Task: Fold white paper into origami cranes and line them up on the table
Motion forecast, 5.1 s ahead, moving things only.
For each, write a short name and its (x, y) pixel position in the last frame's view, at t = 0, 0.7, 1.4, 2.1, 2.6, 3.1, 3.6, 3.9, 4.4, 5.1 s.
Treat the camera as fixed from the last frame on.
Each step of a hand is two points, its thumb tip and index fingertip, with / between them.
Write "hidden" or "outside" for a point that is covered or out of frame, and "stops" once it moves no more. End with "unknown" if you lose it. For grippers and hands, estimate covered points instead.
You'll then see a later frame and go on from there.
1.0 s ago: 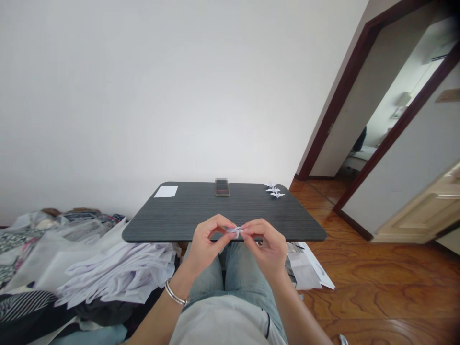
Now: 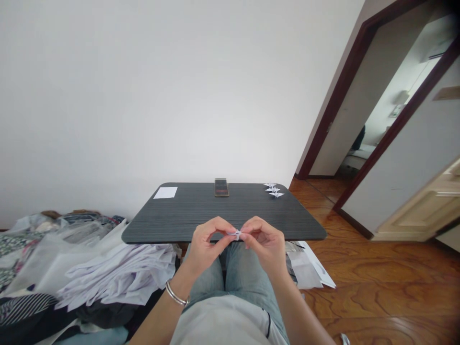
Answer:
left hand: (235, 237)/(235, 236) (236, 239)/(235, 237) (235, 235)/(235, 232) (237, 236)/(234, 232) (236, 236)/(235, 232) (237, 236)/(236, 230) (235, 229)/(232, 223) stops
right hand: (241, 234)/(242, 236) (242, 236)/(241, 239) (242, 233)/(240, 235) (240, 234)/(240, 235) (240, 233)/(241, 235) (243, 230)/(242, 237) (243, 224)/(240, 226) (241, 226)/(238, 231) (239, 227)/(237, 232) (237, 225)/(236, 229)

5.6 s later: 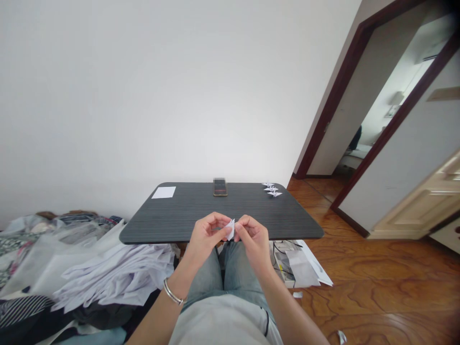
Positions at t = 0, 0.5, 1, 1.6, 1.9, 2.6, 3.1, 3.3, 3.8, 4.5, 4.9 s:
left hand: (234, 229)/(231, 224) (233, 228)/(230, 223) (230, 224)/(225, 219) (230, 226)/(225, 220) (228, 224)/(227, 221) stops
right hand: (235, 223)/(237, 233) (235, 224)/(235, 231) (239, 221)/(235, 223) (234, 226)/(232, 229) (235, 223)/(236, 224) (235, 225)/(232, 231) (234, 226)/(231, 231) (233, 225)/(231, 229) (237, 224)/(235, 228) (234, 228)/(230, 231) (234, 223)/(231, 227)

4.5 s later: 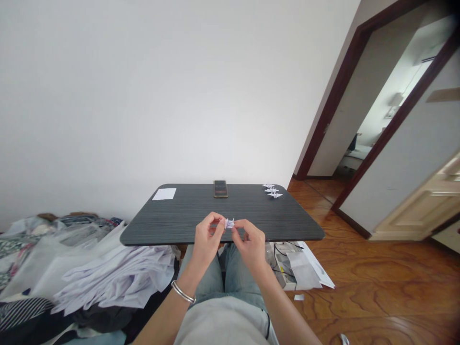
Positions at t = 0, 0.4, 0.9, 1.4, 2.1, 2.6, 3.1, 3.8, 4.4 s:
right hand: (235, 229)/(231, 232) (235, 225)/(232, 228) (240, 224)/(235, 226) (243, 222)/(239, 225) (246, 222)/(243, 226) (244, 221)/(240, 225) (239, 219)/(235, 219) (235, 221)/(233, 226) (236, 223)/(235, 229)

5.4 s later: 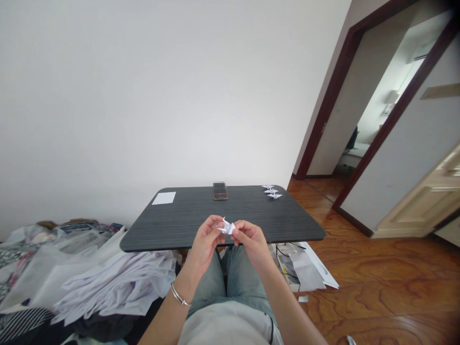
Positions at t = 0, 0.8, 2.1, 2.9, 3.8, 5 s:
left hand: (226, 225)/(224, 223) (229, 229)/(229, 231) (230, 232)/(234, 227) (228, 230)/(230, 234) (228, 233)/(228, 234) (225, 231)/(229, 230)

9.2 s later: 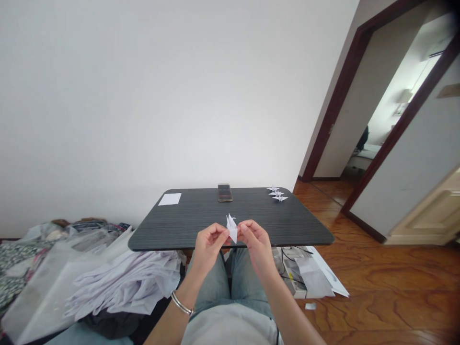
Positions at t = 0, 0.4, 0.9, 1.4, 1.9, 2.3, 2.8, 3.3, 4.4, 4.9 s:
left hand: (232, 230)/(231, 238) (232, 232)/(232, 239) (234, 232)/(229, 238) (234, 232)/(229, 241) (230, 228)/(224, 230) (231, 227)/(233, 227) (234, 232)/(235, 229) (232, 230)/(230, 230) (232, 237)/(229, 237) (230, 234)/(228, 237)
right hand: (242, 226)/(239, 229) (237, 229)/(236, 235) (235, 231)/(235, 235) (235, 231)/(235, 238) (234, 230)/(233, 233) (235, 228)/(235, 232) (236, 225)/(239, 229) (234, 228)/(238, 228) (235, 233)/(236, 236) (241, 226)/(238, 235)

